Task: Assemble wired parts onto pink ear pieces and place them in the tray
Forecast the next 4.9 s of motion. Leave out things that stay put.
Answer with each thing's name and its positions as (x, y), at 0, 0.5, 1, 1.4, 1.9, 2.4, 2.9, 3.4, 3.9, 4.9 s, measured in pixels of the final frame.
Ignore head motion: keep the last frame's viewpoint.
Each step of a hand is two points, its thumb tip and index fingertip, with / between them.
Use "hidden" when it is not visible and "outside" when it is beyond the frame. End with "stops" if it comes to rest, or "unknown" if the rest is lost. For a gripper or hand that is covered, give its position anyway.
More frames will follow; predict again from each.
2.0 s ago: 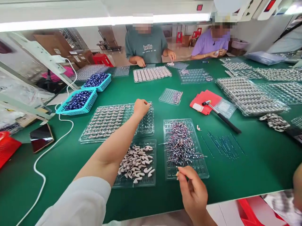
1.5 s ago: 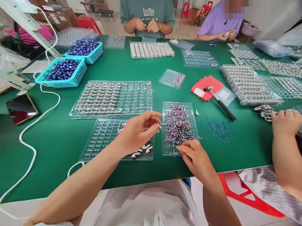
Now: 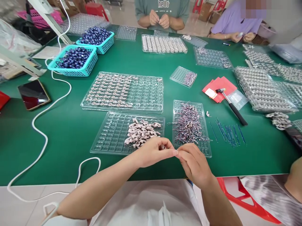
pink ear piece shell: (163, 148) (163, 146) (162, 144) (163, 145) (164, 145) (164, 146) (165, 145) (169, 143) (174, 146) (173, 144)
small part with thin wires: (178, 154) (176, 148) (176, 147) (177, 149) (179, 150) (181, 150) (181, 149) (184, 148) stops
left hand: (179, 152)/(172, 156) (175, 147)/(173, 153) (175, 146)/(173, 151) (177, 147)/(172, 151) (177, 148)/(173, 152) (177, 148)/(172, 153) (178, 148)/(173, 152) (173, 145)/(179, 144) (177, 147)/(181, 146) (178, 149)/(178, 146)
right hand: (181, 156)/(174, 155) (178, 151)/(175, 149) (179, 150)/(176, 147) (180, 152)/(177, 150) (183, 152)/(180, 153) (185, 151)/(183, 152) (187, 151)/(184, 151) (190, 149)/(188, 148) (190, 150)/(188, 149) (188, 151)/(186, 149)

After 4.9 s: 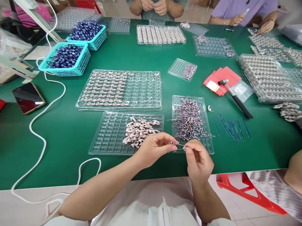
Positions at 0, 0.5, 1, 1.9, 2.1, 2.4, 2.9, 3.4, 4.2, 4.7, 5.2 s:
small part with thin wires: (182, 146) (180, 146) (180, 146) (180, 146) (180, 147) (179, 147) (179, 144) (177, 145) (175, 144) (179, 144) (178, 146)
right hand: (188, 150)/(186, 147) (184, 150)/(183, 148) (184, 150)/(183, 148) (184, 150)/(183, 149) (183, 151)/(183, 149) (182, 152)/(182, 150) (184, 148)/(182, 148) (179, 148)/(177, 148) (177, 147)/(175, 146) (180, 149)/(181, 143) (181, 150)/(179, 146)

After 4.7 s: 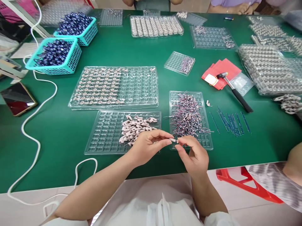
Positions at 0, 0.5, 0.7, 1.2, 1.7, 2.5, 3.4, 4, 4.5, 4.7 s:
left hand: (171, 141)/(173, 139) (171, 143)/(175, 143) (171, 143)/(175, 144) (171, 144)/(176, 144) (171, 144)/(175, 144) (173, 146)/(175, 140) (149, 142)/(152, 137) (125, 97)/(125, 92) (127, 68)/(123, 65) (127, 67)/(123, 65)
right hand: (178, 146)/(178, 141) (179, 147)/(176, 144) (178, 147)/(176, 143) (178, 148)/(176, 144) (178, 147)/(176, 145) (181, 144)/(180, 147) (172, 152)/(170, 148) (174, 151)/(171, 149) unknown

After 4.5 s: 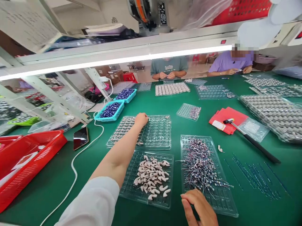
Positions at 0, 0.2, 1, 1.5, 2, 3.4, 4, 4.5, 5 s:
small part with thin wires: hidden hidden (199, 189) (197, 192) (180, 197) (183, 194) (183, 198) (185, 199) (185, 200)
left hand: (149, 117)/(146, 115) (148, 116)/(146, 115) (181, 186)/(188, 186) (179, 187)/(183, 187) (175, 181)/(179, 186) (180, 193)/(180, 200) (182, 195)/(178, 200) (183, 194)/(180, 203) (183, 194)/(180, 204)

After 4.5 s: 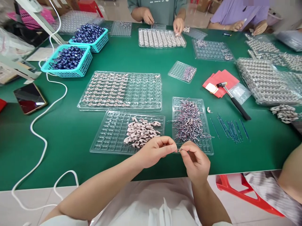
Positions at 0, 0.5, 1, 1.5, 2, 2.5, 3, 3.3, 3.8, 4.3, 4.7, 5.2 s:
small part with thin wires: (179, 150) (179, 150) (180, 151) (180, 151) (181, 149) (181, 151) (185, 147) (183, 145) (183, 145) stops
left hand: (179, 146)/(174, 153) (178, 146)/(174, 154) (178, 148)/(174, 154) (178, 149)/(173, 155) (176, 146)/(170, 152) (172, 141)/(177, 141) (177, 147)/(178, 146) (174, 141)/(178, 139) (176, 142)/(178, 142) stops
right hand: (183, 152)/(182, 152) (183, 151)/(182, 151) (185, 151)/(183, 152) (186, 151)/(184, 153) (187, 150)/(186, 151) (186, 152)/(184, 153) (189, 150)/(189, 149) (187, 149)/(187, 147) (187, 148)/(187, 147) (186, 148)/(185, 147) stops

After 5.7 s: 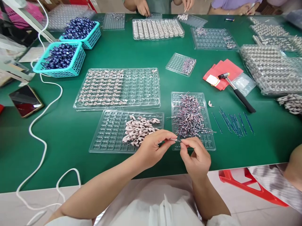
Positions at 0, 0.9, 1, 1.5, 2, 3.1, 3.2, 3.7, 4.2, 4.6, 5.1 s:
pink ear piece shell: (174, 139) (175, 140) (176, 141) (177, 142) (177, 143) (177, 144) (177, 144) (176, 144) hidden hidden hidden
left hand: (173, 141)/(178, 140) (174, 141)/(177, 140) (174, 142)/(177, 141) (175, 143)/(178, 141) (175, 144)/(178, 143) (175, 145)/(178, 145) (175, 145)/(178, 144) (177, 144)/(180, 146) (149, 127)/(150, 129) (134, 90)/(135, 87) unknown
right hand: (183, 144)/(181, 142) (180, 145)/(177, 140) (180, 145)/(179, 140) (182, 147)/(181, 144) (181, 148)/(179, 145) (181, 147)/(178, 145) (181, 147)/(179, 145) (182, 146)/(178, 145) (183, 146)/(179, 144) (182, 147)/(178, 147) (180, 147)/(176, 146)

